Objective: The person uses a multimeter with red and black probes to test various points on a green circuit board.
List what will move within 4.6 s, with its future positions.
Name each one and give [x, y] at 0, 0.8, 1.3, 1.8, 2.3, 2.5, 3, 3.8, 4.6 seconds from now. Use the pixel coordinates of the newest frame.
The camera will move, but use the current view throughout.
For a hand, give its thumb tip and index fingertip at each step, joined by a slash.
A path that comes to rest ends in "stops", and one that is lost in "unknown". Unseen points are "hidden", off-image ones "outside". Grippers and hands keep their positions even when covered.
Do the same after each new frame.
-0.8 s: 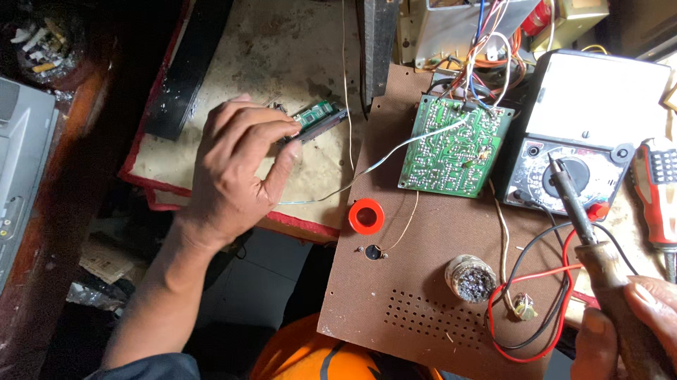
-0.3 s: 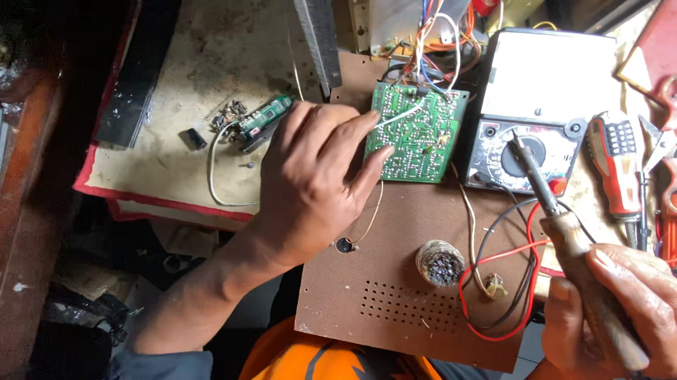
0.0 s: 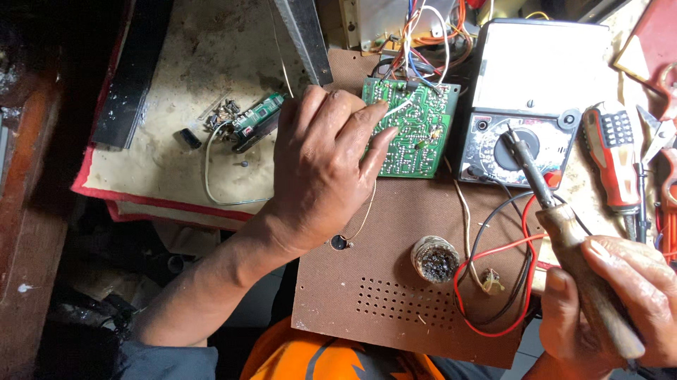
soldering iron with wooden handle: [562, 227] [556, 224] [559, 219] [557, 217] [507, 178] [498, 175] [488, 173] [482, 170] [493, 172]
thin white cable: [254, 201] [239, 203] [223, 205] [227, 205] [248, 201] [251, 199] [248, 199] stops
left hand: [394, 124]/[384, 112] [389, 107]/[381, 123] [392, 112]/[382, 121] [392, 112]/[382, 118] [397, 108]/[393, 120] [398, 107]/[393, 119] [398, 108]/[386, 130] [396, 107]/[387, 123] [396, 106]/[386, 123]
right hand: [558, 275]/[597, 254] [553, 270]/[592, 257] [560, 266]/[595, 236] [556, 259]/[591, 230] [512, 212]/[535, 190] [503, 206]/[524, 187] [495, 203]/[515, 186] [490, 200]/[512, 183] [501, 206]/[522, 183]

